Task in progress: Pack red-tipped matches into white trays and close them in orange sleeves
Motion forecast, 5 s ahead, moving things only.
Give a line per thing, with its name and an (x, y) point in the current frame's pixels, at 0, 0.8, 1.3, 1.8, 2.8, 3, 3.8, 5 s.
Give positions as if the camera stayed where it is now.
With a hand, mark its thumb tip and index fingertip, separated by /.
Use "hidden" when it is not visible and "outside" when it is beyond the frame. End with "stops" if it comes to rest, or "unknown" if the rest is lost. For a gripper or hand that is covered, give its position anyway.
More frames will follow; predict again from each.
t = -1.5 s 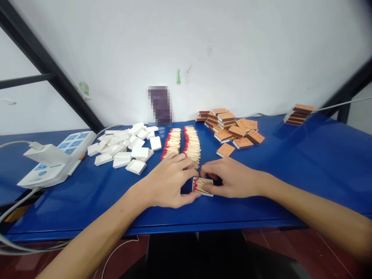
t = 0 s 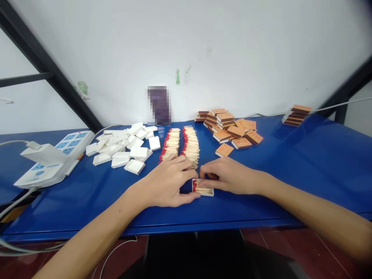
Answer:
left hand: (200, 195)/(195, 183) (178, 170)/(183, 172) (179, 178)/(188, 176) (180, 179)/(186, 179) (180, 177)/(186, 178) (181, 178)/(187, 178) (180, 179)/(188, 178) (180, 177)/(187, 175)
right hand: (199, 185)/(208, 185) (208, 172)/(191, 172) (208, 172)/(189, 171) (207, 173)/(192, 173) (202, 175)/(193, 175) (202, 176)/(192, 174) (202, 177)/(192, 179) (203, 175)/(192, 171)

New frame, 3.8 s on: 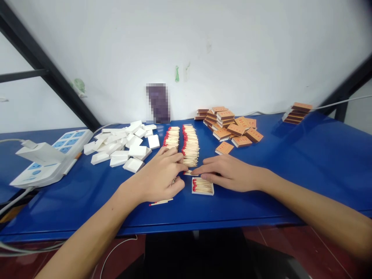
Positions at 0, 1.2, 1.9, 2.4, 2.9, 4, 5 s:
right hand: (202, 176)/(192, 178) (203, 173)/(191, 170) (202, 174)/(192, 174) (203, 174)/(192, 173) (202, 173)/(191, 171) (202, 174)/(189, 168) (202, 173)/(195, 175)

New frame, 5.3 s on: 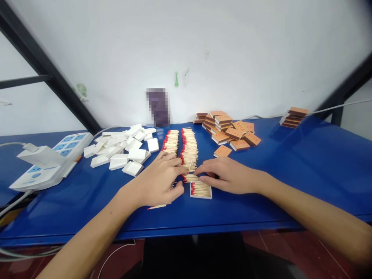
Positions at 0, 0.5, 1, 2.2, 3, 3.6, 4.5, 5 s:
white match tray: (201, 190) (201, 190) (201, 190) (201, 190) (201, 190) (201, 190) (200, 208) (200, 208)
left hand: (180, 182)/(186, 180) (181, 183)/(188, 181) (180, 183)/(188, 181) (179, 181)/(184, 181) (179, 182)/(185, 182) (176, 168)/(181, 170) (167, 181)/(177, 174) (172, 184)/(176, 177)
right hand: (201, 179)/(195, 180) (201, 168)/(191, 166) (196, 167)/(192, 170) (198, 173)/(197, 175) (201, 174)/(202, 176) (200, 200)/(203, 185) (198, 176)/(193, 175) (198, 176)/(192, 175)

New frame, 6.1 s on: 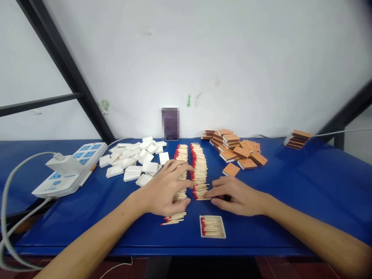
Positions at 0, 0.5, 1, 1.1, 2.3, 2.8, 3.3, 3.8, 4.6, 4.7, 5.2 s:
left hand: (188, 200)/(192, 192) (190, 204)/(196, 197) (191, 205)/(199, 198) (191, 206)/(199, 199) (191, 205)/(198, 197) (192, 204)/(198, 196) (192, 205)/(199, 196) stops
right hand: (213, 202)/(202, 202) (213, 208)/(204, 206) (213, 207)/(203, 205) (213, 208)/(202, 205) (212, 205)/(201, 203) (212, 205)/(201, 201) (212, 205)/(201, 201) (212, 205)/(201, 201) (211, 196)/(205, 197) (212, 195)/(208, 197) (209, 195)/(208, 197)

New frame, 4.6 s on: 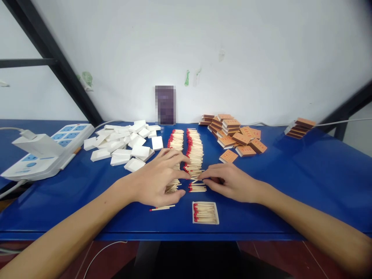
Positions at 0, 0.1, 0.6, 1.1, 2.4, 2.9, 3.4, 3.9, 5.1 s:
left hand: (183, 193)/(193, 182) (184, 193)/(193, 182) (184, 193)/(194, 184) (184, 193)/(194, 182) (184, 191)/(193, 182) (182, 190)/(194, 182) (186, 189)/(192, 184) (195, 188)/(192, 182) (196, 185)/(194, 182)
right hand: (205, 182)/(198, 183) (206, 181)/(201, 183) (203, 181)/(201, 183) (204, 180)/(204, 183) (203, 181)/(197, 182) (203, 182)/(196, 181) (200, 190)/(199, 185) (201, 185)/(202, 185) (203, 185)/(208, 191)

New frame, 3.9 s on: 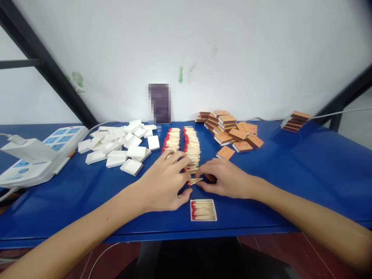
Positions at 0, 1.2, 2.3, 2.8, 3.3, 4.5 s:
white match tray: (203, 210) (203, 210) (203, 210) (205, 205) (207, 203) (207, 195)
small bunch of red-tipped matches: (195, 181) (198, 182) (204, 207) (205, 203) (207, 202) (207, 195)
left hand: (193, 187)/(190, 181) (194, 184)/(192, 180) (193, 183)/(190, 185) (191, 183)/(189, 184) (190, 186)/(188, 186) (185, 183)/(182, 186)
right hand: (199, 183)/(199, 183) (200, 183)/(206, 188) (210, 211)/(215, 210) (212, 219)/(207, 202) (214, 216)/(214, 199) (211, 209)/(217, 193)

